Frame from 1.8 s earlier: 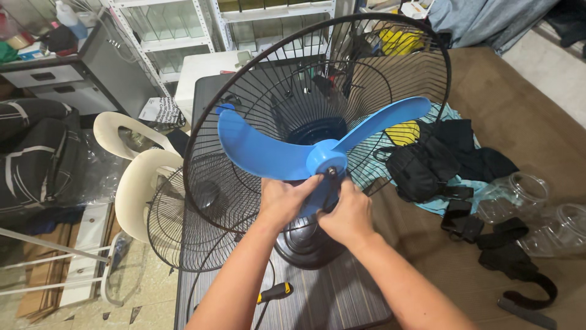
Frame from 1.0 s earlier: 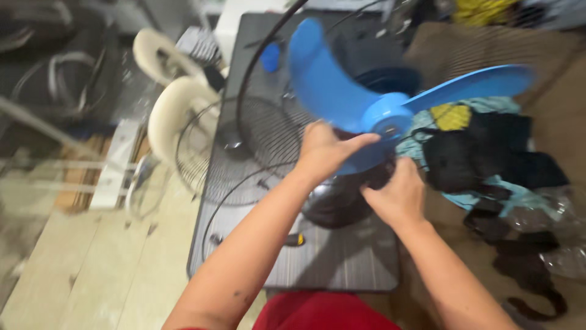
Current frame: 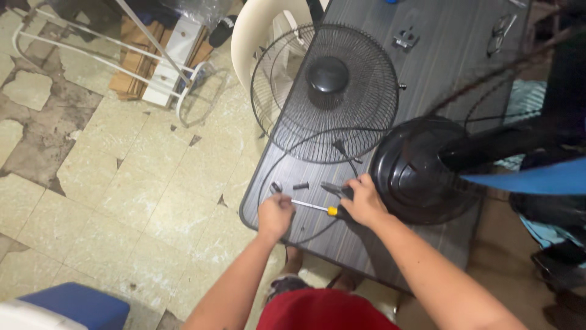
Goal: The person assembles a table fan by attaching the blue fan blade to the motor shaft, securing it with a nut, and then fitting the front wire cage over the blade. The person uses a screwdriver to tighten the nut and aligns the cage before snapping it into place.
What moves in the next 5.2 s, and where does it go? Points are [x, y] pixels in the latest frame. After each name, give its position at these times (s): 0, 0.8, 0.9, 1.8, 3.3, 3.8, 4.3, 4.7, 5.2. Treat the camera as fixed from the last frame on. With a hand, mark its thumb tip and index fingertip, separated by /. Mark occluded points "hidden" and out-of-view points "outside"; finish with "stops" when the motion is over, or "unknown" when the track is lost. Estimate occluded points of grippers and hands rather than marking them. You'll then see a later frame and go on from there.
black table fan with blue blade: [494, 156] [494, 156] [494, 156] [494, 156] [494, 156] [535, 133] [528, 131] [513, 135] [509, 132]
small pliers: [337, 191] [335, 189] [335, 189] [326, 182] hidden [380, 232] stops
small black cylindrical knob: [300, 186] [310, 188] [310, 189] [308, 190] hidden [455, 97] outside outside outside
left hand: [292, 207]/[289, 201] [313, 190]/[311, 179] [314, 191]/[313, 180] [308, 191]/[307, 186] [531, 266]/[578, 230] outside outside outside outside
right hand: [343, 203]/[346, 188] [343, 200]/[343, 186] [342, 200]/[343, 187] [323, 194]/[323, 186] outside outside outside outside outside

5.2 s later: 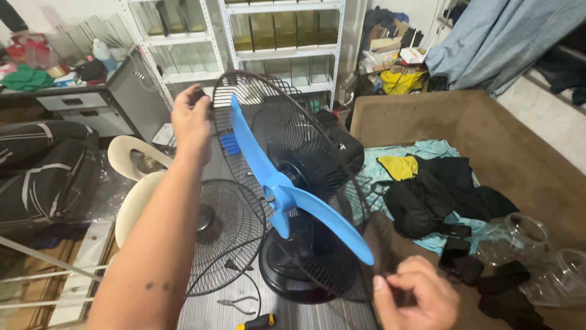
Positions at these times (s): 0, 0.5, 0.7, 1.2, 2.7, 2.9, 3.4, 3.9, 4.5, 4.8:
black table fan with blue blade: [298, 191] [296, 189] [303, 196] [308, 187] [308, 194] stops
small black cylindrical knob: [226, 114] [310, 91] [356, 78] hidden [340, 129] [342, 131] [342, 133] [339, 113] [344, 133] hidden
left hand: [207, 99]/[201, 87] [233, 85]/[223, 59] [344, 100]/[337, 54] [339, 101]/[339, 72] [325, 100]/[329, 70] [327, 101]/[332, 70] [324, 105]/[335, 75] [324, 103]/[335, 76] [323, 105]/[336, 75] [326, 107]/[340, 78]
right hand: [378, 273]/[393, 279] [399, 194]/[410, 204] [383, 102]/[387, 83] [367, 108]/[366, 96] [341, 133]/[336, 126] [343, 136]/[341, 130] [344, 137]/[343, 132] [337, 120]/[337, 114] [346, 138]/[345, 132] [346, 139]/[347, 131]

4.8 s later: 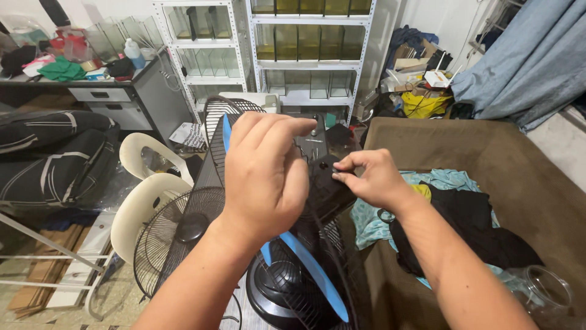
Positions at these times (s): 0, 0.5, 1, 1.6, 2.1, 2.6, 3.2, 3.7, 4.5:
black table fan with blue blade: [293, 231] [294, 228] [296, 234] [297, 233] [294, 232] [294, 208] stops
round black knob: hidden hidden hidden hidden hidden hidden outside [154, 288] [260, 326]
left hand: [292, 154]/[309, 124] [294, 154]/[308, 129] [295, 162]/[310, 137] [295, 161]/[309, 147] [308, 144]/[313, 127] [172, 234]/[169, 217] outside/[150, 329] [161, 302]/[152, 277] outside/[219, 274]
right hand: [336, 174]/[338, 165] [335, 146]/[338, 152] [312, 140]/[316, 134] [324, 153]/[325, 157] [343, 169]/[344, 160] unknown

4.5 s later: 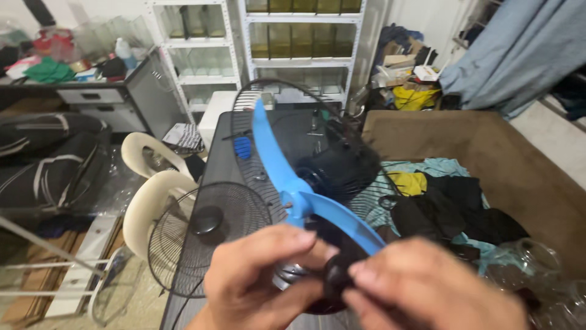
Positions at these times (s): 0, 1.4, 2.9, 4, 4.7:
round black knob: [337, 273] [344, 141] [342, 146] stops
left hand: [329, 283]/[304, 231] [333, 106]/[335, 88] [331, 107]/[338, 90] [325, 112]/[334, 96] [323, 112]/[332, 95]
right hand: [346, 290]/[361, 262] [352, 138]/[343, 136] [348, 146]/[340, 141] [348, 145]/[338, 138] [338, 142]/[339, 135]

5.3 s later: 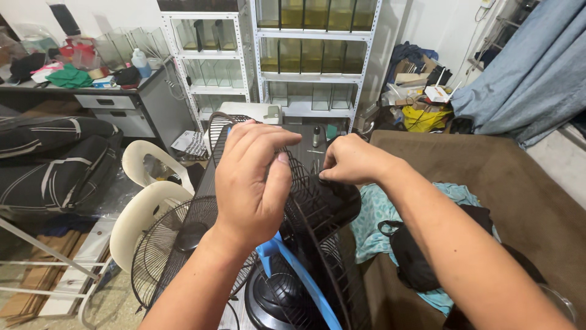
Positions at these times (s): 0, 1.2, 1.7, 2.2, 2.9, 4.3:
black table fan with blue blade: [291, 237] [277, 242] [256, 233] [273, 236] [291, 237] [295, 231]
left hand: [281, 157]/[292, 139] [303, 140]/[301, 123] [189, 218]/[182, 211] [205, 160]/[200, 149] [197, 177]/[196, 163] [224, 187]/[211, 171]
right hand: [324, 176]/[328, 168] [348, 154]/[346, 143] outside outside/[387, 317] [468, 284]/[460, 255] [310, 262]/[314, 251]

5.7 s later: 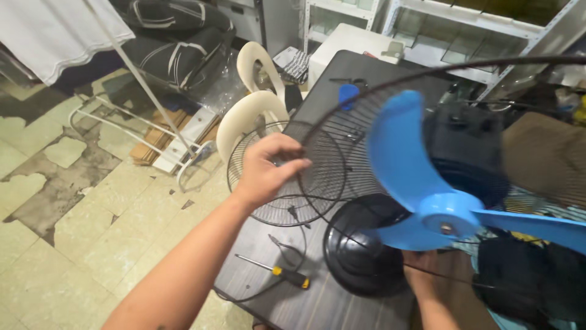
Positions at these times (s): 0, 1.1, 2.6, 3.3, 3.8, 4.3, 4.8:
front wire cage: [288, 172] [279, 161] [233, 189] [450, 225] [450, 224] [449, 222] [459, 242]
left hand: [303, 163]/[298, 151] [248, 159]/[227, 159] [232, 168]/[215, 135] [309, 207]/[296, 164] [315, 212]/[299, 170] [323, 218]/[300, 174] [338, 201]/[288, 138]
right hand: [402, 245]/[405, 243] [326, 176]/[344, 195] [446, 252]/[497, 196] outside [583, 317]/outside [575, 312]/[584, 282] outside

